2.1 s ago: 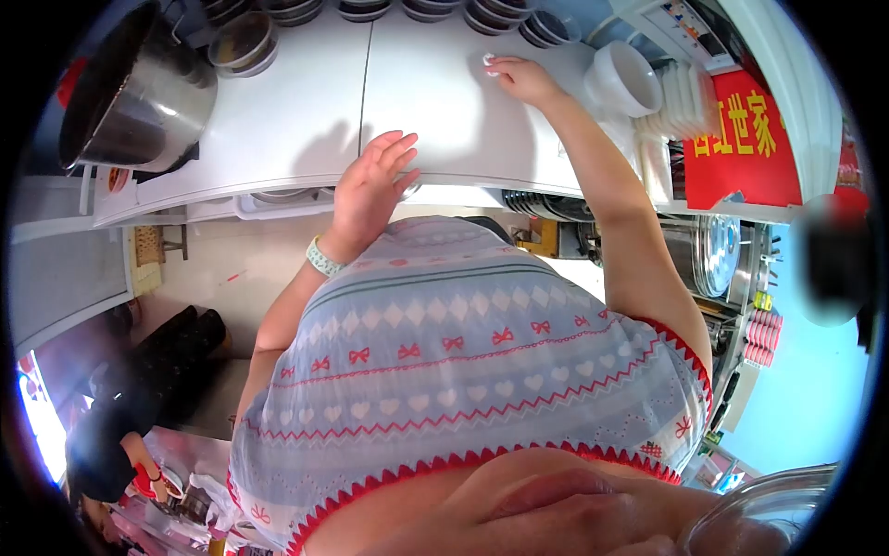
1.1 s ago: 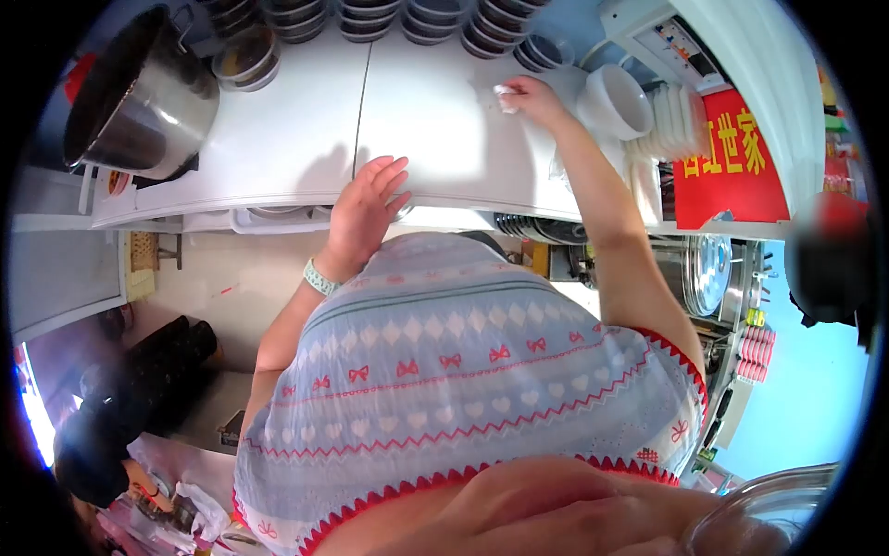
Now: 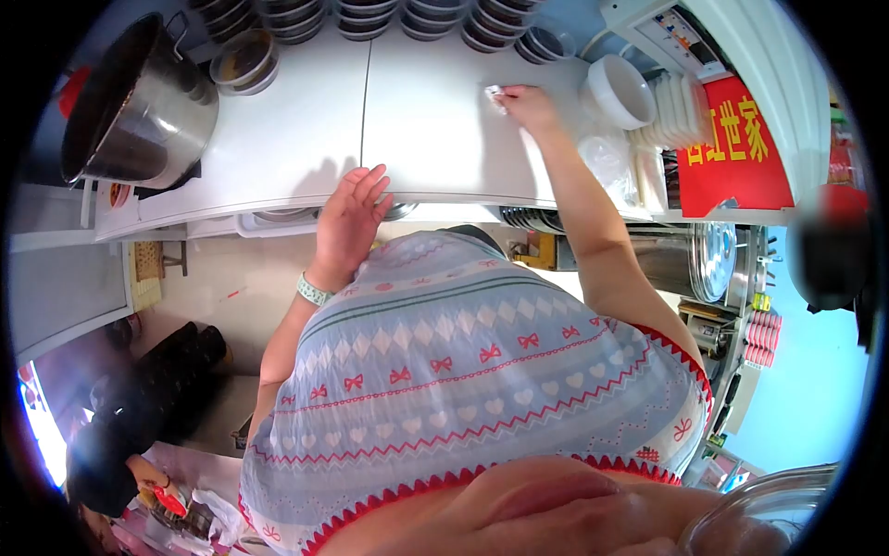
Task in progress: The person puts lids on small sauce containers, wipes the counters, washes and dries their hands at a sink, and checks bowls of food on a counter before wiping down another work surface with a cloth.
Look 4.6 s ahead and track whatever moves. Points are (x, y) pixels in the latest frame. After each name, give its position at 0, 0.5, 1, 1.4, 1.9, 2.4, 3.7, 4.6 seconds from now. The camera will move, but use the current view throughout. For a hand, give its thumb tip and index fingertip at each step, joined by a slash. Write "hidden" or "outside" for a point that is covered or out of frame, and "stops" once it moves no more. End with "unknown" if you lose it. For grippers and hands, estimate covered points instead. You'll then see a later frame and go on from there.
small stained crumpled tissue: (495, 97) (540, 87) (456, 84) (551, 172) (586, 334) (623, 349) (736, 310) hidden
left hand: (347, 181)/(365, 174) (342, 185)/(360, 179) (350, 199)/(364, 194) (424, 206)/(436, 212) (596, 292)/(604, 294) (771, 257)/(801, 250) (767, 287)/(765, 291) (778, 293)/(778, 297)
right hand: (496, 97)/(500, 95) (533, 88)/(534, 85) (463, 90)/(465, 86) (549, 180)/(542, 173) (592, 345)/(587, 343) (622, 352)/(620, 347) (735, 311)/(736, 309) (708, 359)/(711, 359)

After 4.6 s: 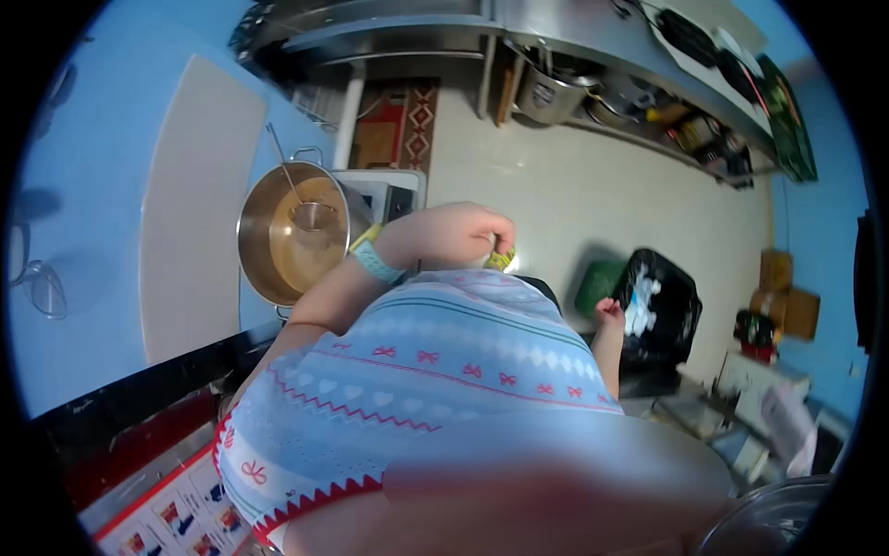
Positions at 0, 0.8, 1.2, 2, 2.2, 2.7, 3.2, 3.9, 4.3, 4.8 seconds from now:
left hand: (482, 244)/(497, 251) (366, 11)/outside outside outside outside outside outside outside outside outside
right hand: (615, 300)/(618, 298) (503, 3)/(496, 0) outside outside outside outside outside outside outside outside

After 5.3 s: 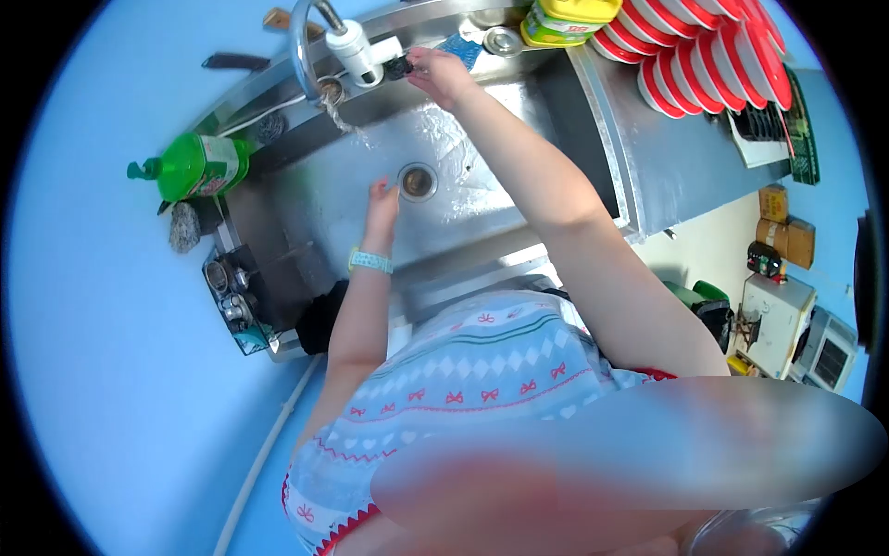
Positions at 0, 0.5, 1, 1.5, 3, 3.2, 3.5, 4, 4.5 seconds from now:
white paper hand towel: hidden hidden hidden hidden hidden hidden (784, 351) (780, 353) (774, 335)
left hand: (396, 187)/(388, 180) (508, 135)/(510, 120) (655, 204)/(670, 206) (753, 284)/(765, 303) (790, 353)/(787, 360) (797, 352)/(794, 362) (789, 355)/(787, 359) (789, 351)/(781, 358) (774, 330)/(770, 334)
right hand: (415, 60)/(415, 50) (520, 143)/(505, 131) (699, 194)/(686, 191) (777, 312)/(782, 312) (755, 341)/(754, 336) (760, 330)/(760, 326) (760, 328)/(759, 324) (755, 328)/(754, 325) (775, 344)/(769, 341)

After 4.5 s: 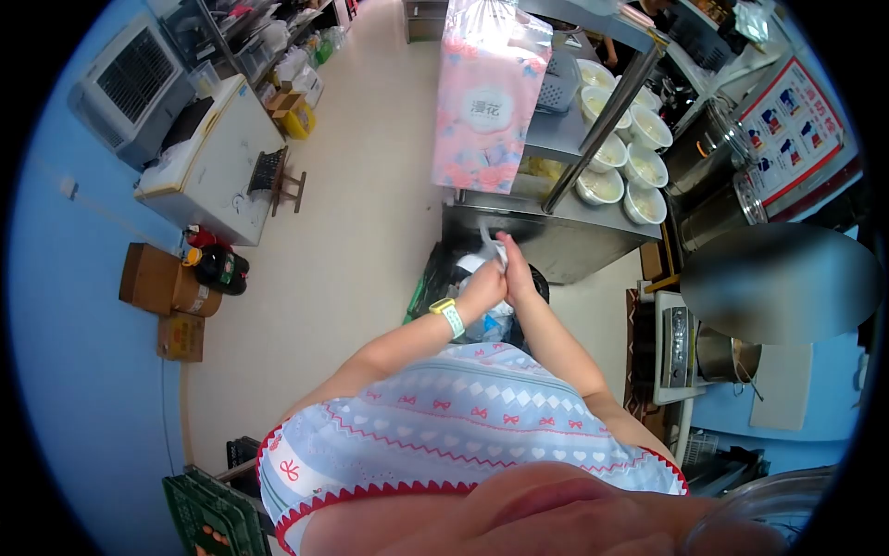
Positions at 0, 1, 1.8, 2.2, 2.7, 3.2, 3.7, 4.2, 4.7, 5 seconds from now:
white paper hand towel: (492, 247) (519, 245) (462, 273) (476, 276) (492, 275) hidden hidden hidden (480, 316) hidden
left hand: (501, 264)/(500, 255) (501, 266)/(506, 248) (475, 253)/(505, 248) (474, 255)/(490, 262) (503, 258)/(513, 249) (514, 294)/(520, 293) (529, 254)/(555, 252) (568, 282)/(578, 277) (476, 292)/(469, 302) (554, 318)/(545, 310)
right hand: (510, 242)/(500, 241) (527, 256)/(511, 249) (473, 294)/(470, 277) (484, 308)/(479, 282) (500, 301)/(500, 297) (496, 320)/(490, 314) (551, 266)/(542, 254) (541, 282)/(530, 282) (615, 293)/(595, 290) (648, 359)/(638, 352)

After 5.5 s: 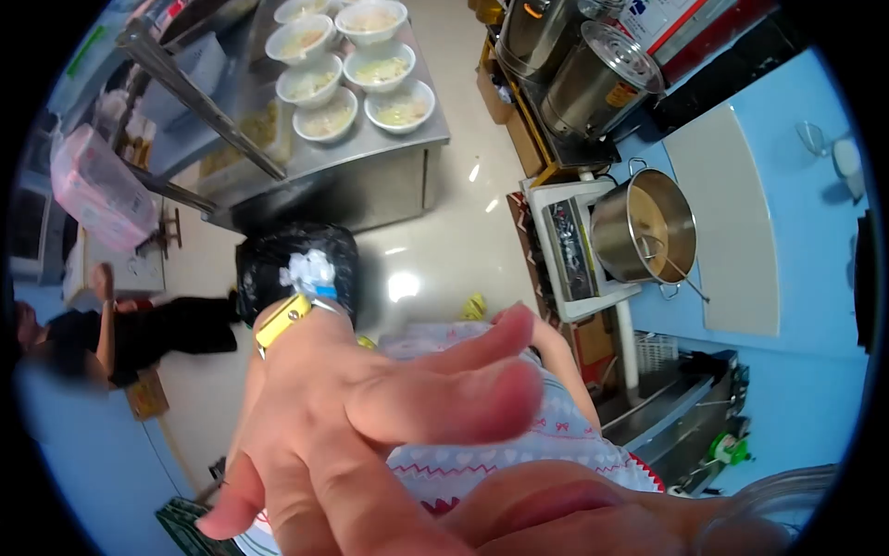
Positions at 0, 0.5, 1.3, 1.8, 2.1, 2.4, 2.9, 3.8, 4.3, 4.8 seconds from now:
left hand: (247, 510)/(355, 486) (531, 174)/(531, 138) (520, 46)/(514, 49) (485, 9)/(474, 12) outside outside outside outside stops
right hand: (497, 326)/(493, 328) (550, 253)/(534, 251) (535, 71)/(532, 76) (508, 12)/(506, 19) outside outside outside outside outside outside

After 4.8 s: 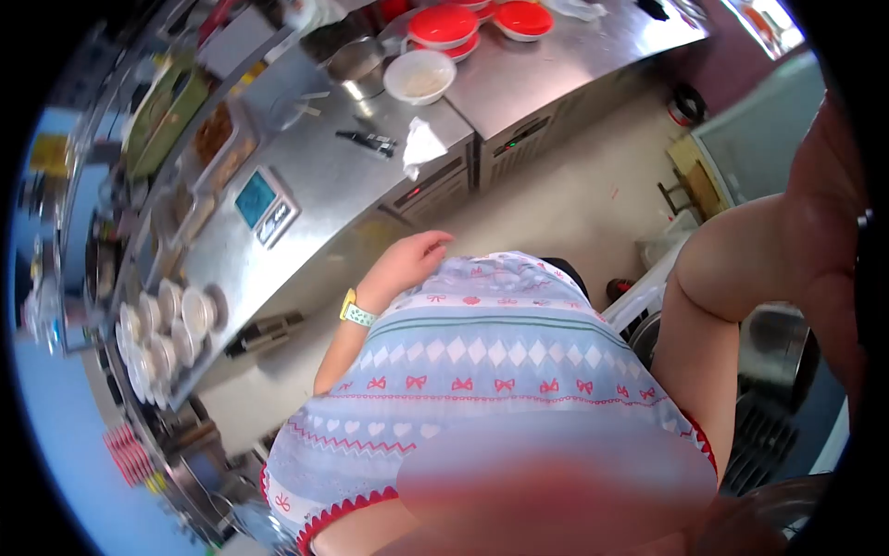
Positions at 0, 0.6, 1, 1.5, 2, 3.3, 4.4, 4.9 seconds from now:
white plastic bowl of food: (199, 309) (199, 309) (199, 309) (199, 309) (199, 309) (211, 277) (189, 288) (189, 288)
left hand: (444, 253)/(448, 241) (394, 309)/(393, 295) (348, 353)/(344, 340) (292, 415)/(288, 404) (236, 405)/(237, 397) (184, 372)/(186, 368) (188, 384)/(184, 379) (183, 389)/(174, 385)

